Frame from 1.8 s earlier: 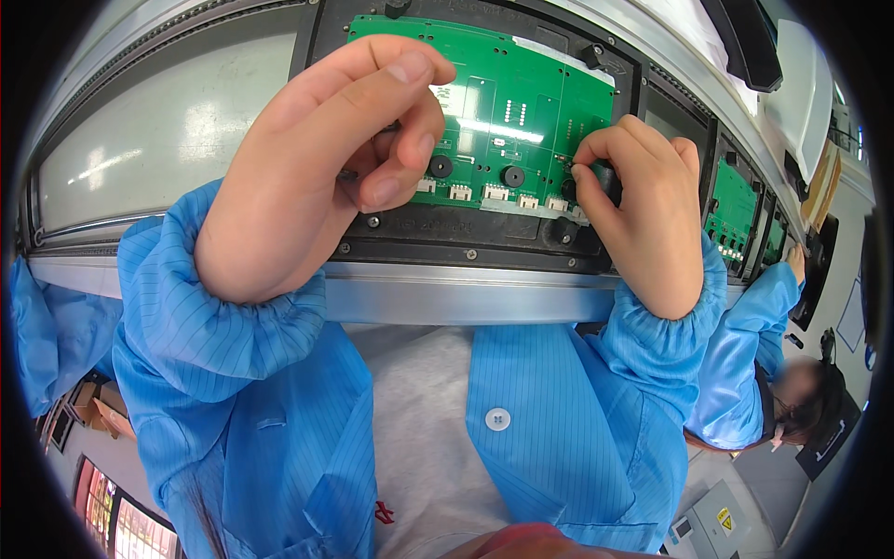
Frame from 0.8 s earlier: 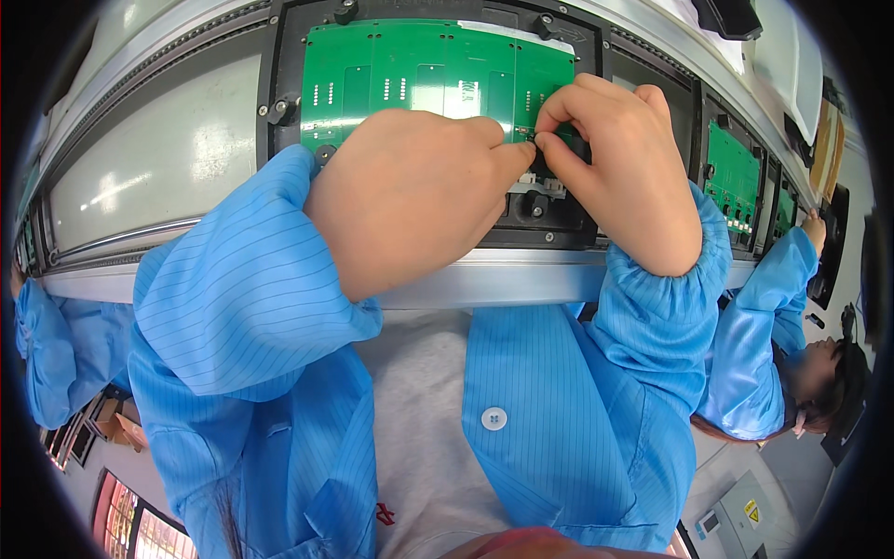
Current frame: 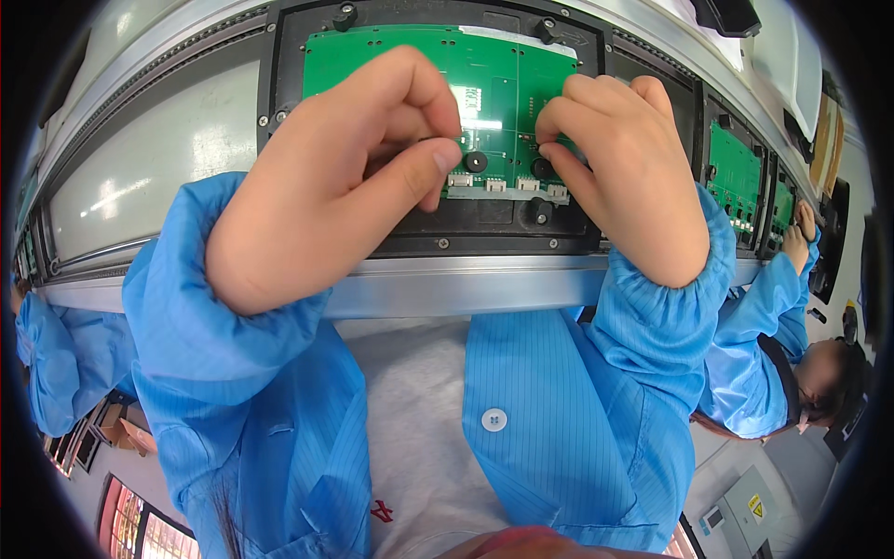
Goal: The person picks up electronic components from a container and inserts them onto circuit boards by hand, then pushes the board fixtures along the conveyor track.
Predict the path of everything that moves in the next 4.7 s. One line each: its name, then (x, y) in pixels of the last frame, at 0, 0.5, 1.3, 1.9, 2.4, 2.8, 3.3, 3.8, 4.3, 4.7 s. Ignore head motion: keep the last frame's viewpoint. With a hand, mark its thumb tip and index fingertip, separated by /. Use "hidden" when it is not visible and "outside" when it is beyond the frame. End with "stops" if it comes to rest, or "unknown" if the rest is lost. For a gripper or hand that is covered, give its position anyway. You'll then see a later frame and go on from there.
small black capacitor: hidden (425, 126) (467, 169) (491, 133) (491, 139) (493, 139) (495, 139) (493, 142) hidden hidden
small black capacitor: hidden hidden hidden (363, 101) (360, 102) (356, 102) (353, 101) (351, 100) (407, 143) (416, 150)
small black capacitor: hidden hidden hidden (321, 171) (310, 182) (313, 182) (313, 182) (309, 182) (355, 216) hidden
left hand: (447, 150)/(462, 129) (406, 120)/(426, 111) (440, 171)/(452, 173) (352, 77)/(392, 43) (334, 67)/(398, 49) (333, 65)/(401, 51) (333, 64)/(402, 52) (323, 70)/(392, 51) (372, 117)/(432, 85) (383, 125)/(441, 87)
right hand: (564, 145)/(561, 138) (562, 141)/(556, 130) (478, 177)/(471, 164) (510, 144)/(508, 136) (513, 147)/(512, 143) (518, 149)/(516, 144) (524, 145)/(518, 135) (526, 148)/(515, 136) (434, 157)/(419, 131) (445, 149)/(423, 125)

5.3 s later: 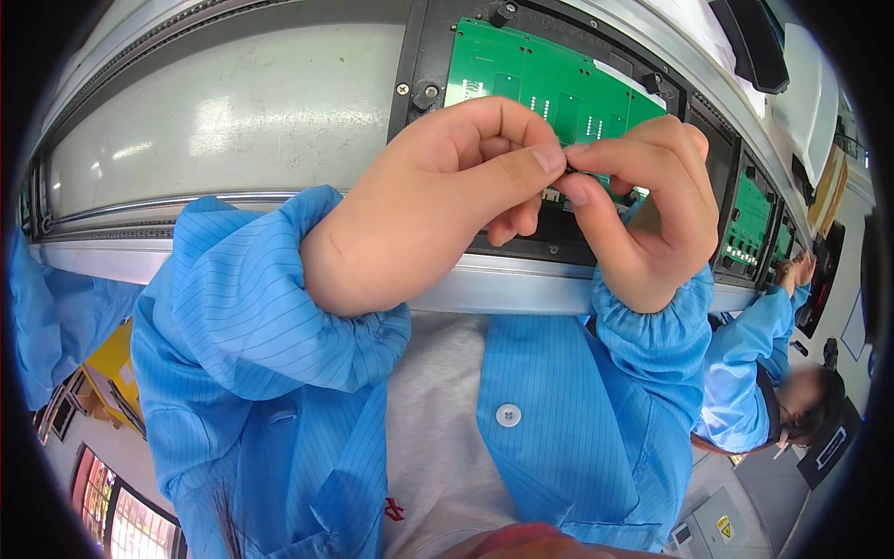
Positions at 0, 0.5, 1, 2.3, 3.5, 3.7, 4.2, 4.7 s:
small black capacitor: (566, 166) (559, 147) (540, 148) hidden hidden hidden hidden hidden
small black capacitor: hidden hidden (413, 92) (492, 154) (504, 137) (504, 137) (508, 138) (517, 139)
left hand: (550, 160)/(556, 163) (454, 50)/(530, 97) outside (452, 36)/(542, 71) (481, 66)/(459, 36) (464, 83)/(473, 50) (445, 106)/(473, 83) (464, 112)/(493, 86)
right hand: (571, 184)/(571, 163) (572, 162)/(573, 156) (560, 158)/(559, 156) (527, 163)/(518, 144) (519, 147)/(519, 147) (519, 147)/(522, 149) (527, 146)/(529, 148) (536, 149)/(541, 150)

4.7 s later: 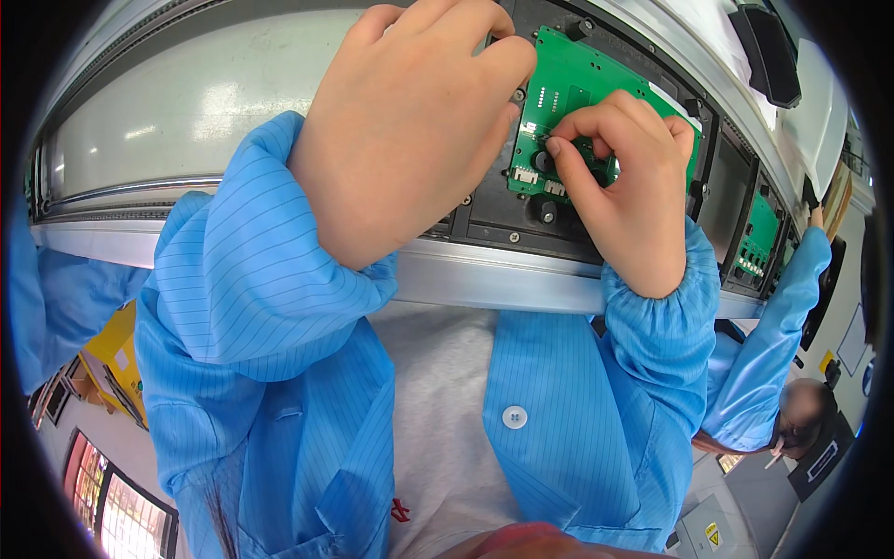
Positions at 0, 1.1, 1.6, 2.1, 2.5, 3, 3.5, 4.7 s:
left hand: (499, 106)/(530, 82) (561, 138)/(564, 128) (554, 129)/(563, 119) (548, 139)/(552, 130) (541, 149)/(549, 138) (544, 153)/(554, 141) (543, 155)/(561, 136) (541, 156)/(569, 129)
right hand: (564, 149)/(569, 151) (603, 145)/(598, 132) (594, 132)/(596, 125) (599, 137)/(601, 131) (600, 143)/(601, 137) (597, 144)/(599, 139) (603, 145)/(605, 140) (607, 146)/(613, 140)

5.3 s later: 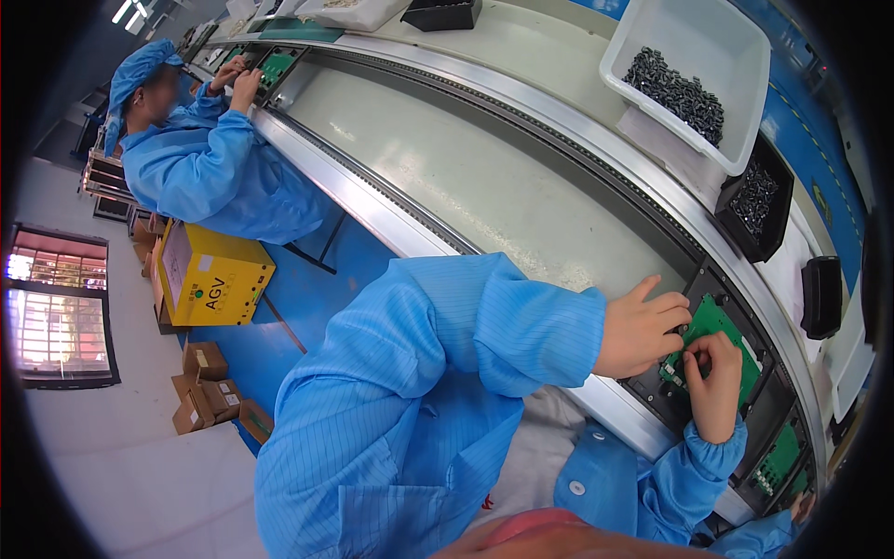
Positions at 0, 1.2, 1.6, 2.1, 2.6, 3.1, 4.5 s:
green circuit board in black fixture: (715, 352) (715, 352) (723, 360) (729, 370) (741, 384) (743, 387) (744, 399)
green circuit board in black fixture: (275, 67) (275, 67) (275, 67) (275, 67) (318, 84) (364, 101) (618, 271)
left hand: (651, 355)/(674, 340) (650, 359)/(674, 340) (665, 338)/(681, 323) (603, 182)/(602, 161) (341, 124)/(321, 115) (382, 154)/(374, 144) (645, 370)/(647, 363)
right hand: (693, 362)/(696, 360) (699, 357)/(703, 361) (671, 369)/(678, 340) (636, 389)/(642, 355) (654, 375)/(660, 346) (668, 372)/(676, 349) (695, 360)/(696, 341)

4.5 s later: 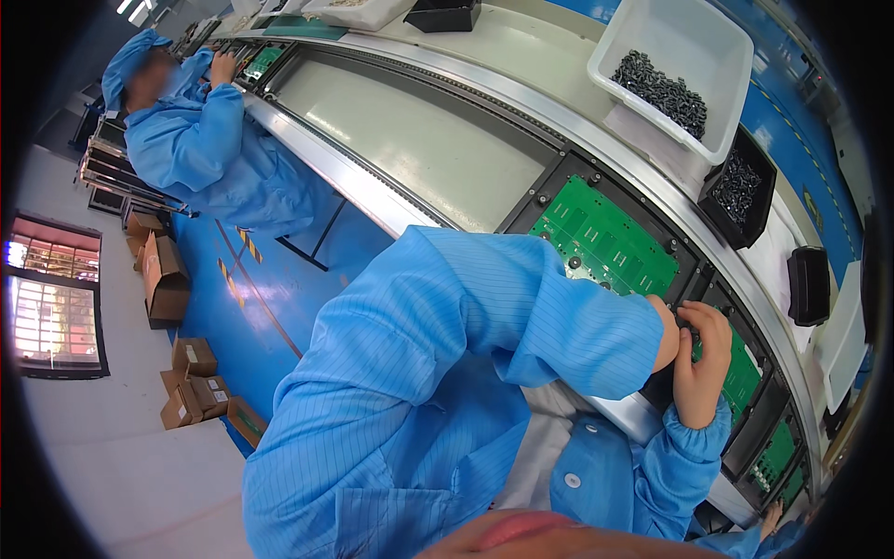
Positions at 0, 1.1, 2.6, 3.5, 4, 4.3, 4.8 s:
green circuit board in black fixture: (603, 245) (640, 284) stops
left hand: (634, 353)/(636, 346) (638, 361)/(641, 353) (665, 114)/(667, 96) (733, 211)/(732, 203) (721, 220)/(716, 212) (720, 221)/(716, 212) (724, 209)/(722, 201)
right hand: (683, 337)/(682, 318) (696, 333)/(691, 317) (668, 336)/(674, 312) (660, 339)/(664, 314) unknown

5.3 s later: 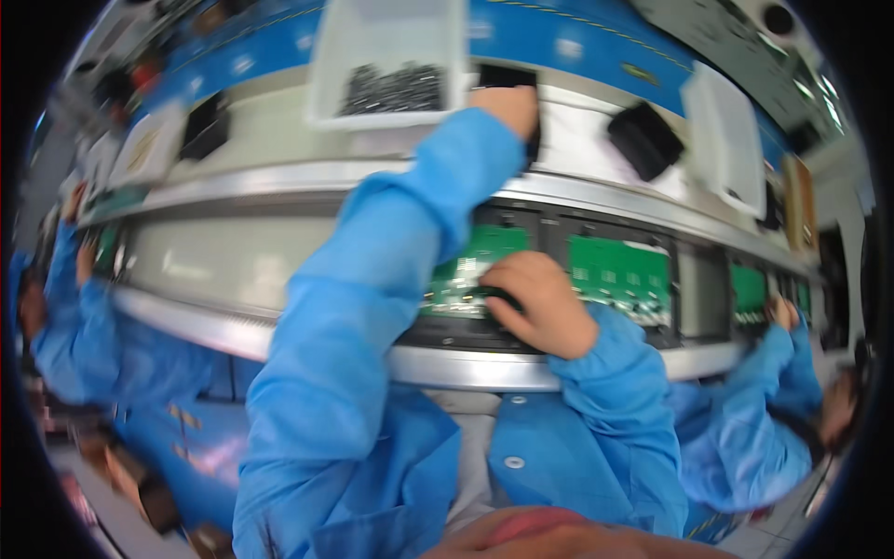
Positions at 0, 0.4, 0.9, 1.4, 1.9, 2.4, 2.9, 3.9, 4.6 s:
handful of black capacitors: hidden hidden (440, 245) (441, 275) (443, 278) (445, 282) (418, 299) (430, 295) (400, 285)
small black capacitor: hidden hidden hidden hidden hidden hidden (482, 264) (462, 300) (520, 291)
left hand: (531, 109)/(517, 109) (530, 101)/(513, 107) (450, 201)/(469, 205) (449, 241)/(469, 242) (458, 254)/(478, 258) (447, 238)/(471, 245) (441, 266)/(456, 282) (448, 299)/(457, 305) (396, 247)/(431, 265)
right hand: (495, 303)/(486, 282) (497, 282)/(490, 264) (459, 268)/(457, 252) (442, 289)/(446, 278) (450, 299)/(450, 284) (466, 280)/(463, 267) (482, 264)/(472, 235) (481, 298)/(474, 289) (534, 292)/(531, 289)

